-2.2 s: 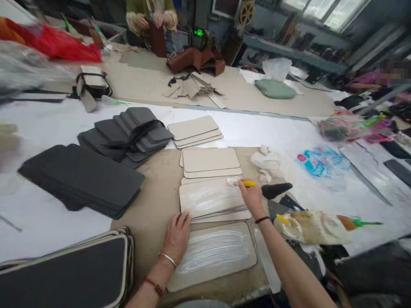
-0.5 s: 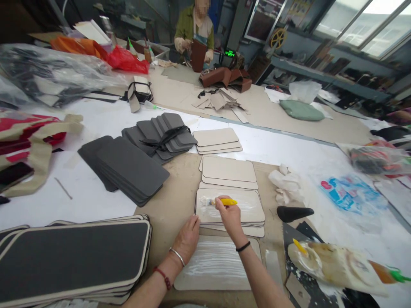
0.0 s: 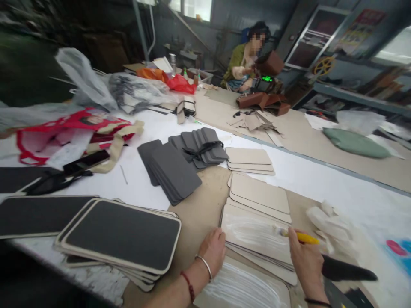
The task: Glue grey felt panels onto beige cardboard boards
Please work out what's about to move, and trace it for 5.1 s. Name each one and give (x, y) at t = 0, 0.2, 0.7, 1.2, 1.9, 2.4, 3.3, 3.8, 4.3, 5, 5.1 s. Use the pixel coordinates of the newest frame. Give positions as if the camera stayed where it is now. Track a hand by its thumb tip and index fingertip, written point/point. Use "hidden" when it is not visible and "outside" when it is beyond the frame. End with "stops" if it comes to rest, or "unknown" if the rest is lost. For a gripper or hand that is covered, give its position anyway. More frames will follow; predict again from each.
yellow-handled glue brush: (295, 235) (247, 200) (197, 176) (189, 172) outside outside (290, 301) stops
grey felt panel: (177, 169) (177, 169) (172, 169) (162, 159) outside (244, 306) (243, 294) stops
left hand: (221, 248)/(226, 238) (207, 213)/(207, 202) (164, 177)/(158, 170) (163, 172)/(147, 152) outside (208, 270)/(200, 274) (202, 264)/(198, 272) (202, 262)/(198, 272) (202, 261)/(198, 273) (202, 261)/(203, 261) (203, 262)/(203, 266)
right hand: (289, 228)/(287, 233) (241, 194)/(237, 200) (192, 179)/(196, 178) (196, 169)/(187, 165) outside outside (282, 299)/(283, 298) (281, 297)/(282, 294) (281, 297)/(283, 295) (282, 299)/(285, 300) (284, 300)/(288, 302)

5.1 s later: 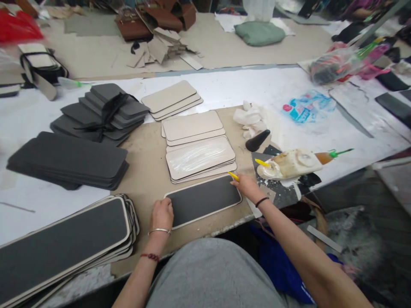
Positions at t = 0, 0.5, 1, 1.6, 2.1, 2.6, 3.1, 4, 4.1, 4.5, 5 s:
yellow-handled glue brush: (236, 179) (242, 183) (233, 178) (231, 176) (242, 184) (242, 189) (242, 175) (255, 170) (256, 170) (253, 203) (236, 198)
beige cardboard board: (200, 157) (200, 157) (200, 157) (200, 157) (200, 157) (200, 157) (200, 157) (201, 167) (200, 175) (202, 201) (201, 201)
left hand: (168, 204)/(171, 206) (169, 209)/(172, 203) (184, 216)/(180, 199) (184, 216)/(180, 199) (165, 210)/(165, 206) (165, 210)/(166, 211) (165, 206)/(163, 201) (163, 182)/(161, 184) (160, 194)/(157, 195) (165, 217)/(162, 218) (166, 217)/(163, 220)
right hand: (233, 182)/(237, 181) (237, 184)/(239, 188) (226, 180)/(229, 183) (225, 180)/(228, 185) (235, 187)/(238, 188) (233, 192)/(237, 197) (235, 177)/(240, 181) unknown

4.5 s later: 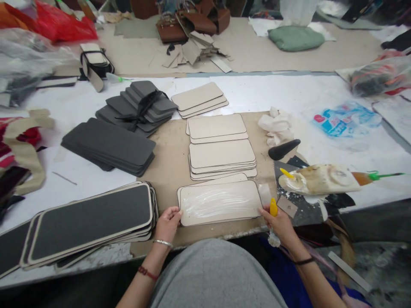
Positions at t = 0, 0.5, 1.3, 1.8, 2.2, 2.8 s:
yellow-handled glue brush: (274, 214) (256, 205) (227, 191) (245, 219) (258, 214) (237, 199)

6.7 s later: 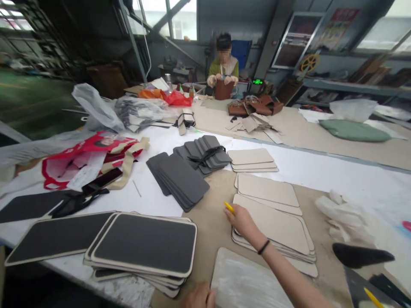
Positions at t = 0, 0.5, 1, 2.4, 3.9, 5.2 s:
yellow-handled glue brush: (231, 210) (206, 184) (245, 202) outside (315, 305) outside
grey felt panel: (186, 179) (183, 177) (198, 198) (266, 293) stops
beige cardboard board: (250, 282) (250, 282) (250, 282) (250, 282) (250, 282) (263, 296)
right hand: (225, 208)/(226, 213) (204, 186)/(208, 186) (236, 197)/(231, 195) outside/(311, 307) (308, 304)/(309, 305) outside

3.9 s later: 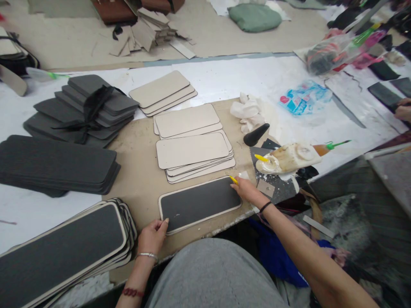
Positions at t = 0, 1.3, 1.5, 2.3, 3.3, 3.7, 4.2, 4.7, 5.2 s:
yellow-handled glue brush: (236, 182) (244, 184) (245, 187) (242, 187) (231, 195) (230, 195) (227, 145) (251, 177) (258, 192)
grey felt panel: (200, 204) (201, 202) (199, 202) (199, 203) (201, 202) (200, 203) (161, 207) stops
beige cardboard board: (193, 150) (193, 150) (193, 150) (193, 150) (193, 150) (193, 150) (193, 148) (201, 187) (200, 205)
left hand: (167, 219)/(165, 232) (158, 220)/(162, 216) (161, 215)/(161, 218) (166, 214)/(165, 219) (193, 205)/(184, 188) (193, 205)/(184, 189) (162, 156)/(160, 154) (161, 202)/(162, 203) (165, 219)/(166, 222)
right hand: (232, 185)/(233, 184) (236, 188)/(241, 191) (234, 187)/(239, 194) (233, 191)/(240, 193) (213, 185)/(215, 194) (213, 183)/(216, 193) (222, 148)/(227, 147) (240, 179)/(247, 179) (247, 183)/(243, 189)

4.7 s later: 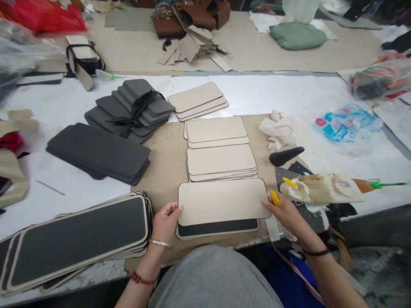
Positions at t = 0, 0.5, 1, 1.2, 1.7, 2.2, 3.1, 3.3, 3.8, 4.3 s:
yellow-handled glue brush: (276, 201) (287, 222) (203, 217) (246, 214) (331, 228) (314, 194) (298, 229) (220, 224) (240, 213) (276, 226)
beige cardboard board: (223, 201) (221, 218) (219, 218) (218, 220) (219, 218) (220, 217) (224, 217) (222, 220) stops
left hand: (184, 207)/(182, 207) (183, 224)/(182, 227) (182, 223)/(181, 227) (182, 224)/(181, 227) (190, 227)/(182, 226) (191, 225)/(183, 225) (184, 226)/(182, 227) stops
right hand: (264, 201)/(271, 203) (277, 209)/(268, 214) (202, 215)/(205, 215) (244, 210)/(244, 209) (330, 223)/(322, 220) (312, 196)/(312, 196) (279, 223)/(275, 218) (220, 220)/(222, 216) (239, 209)/(241, 209) (274, 225)/(271, 222)

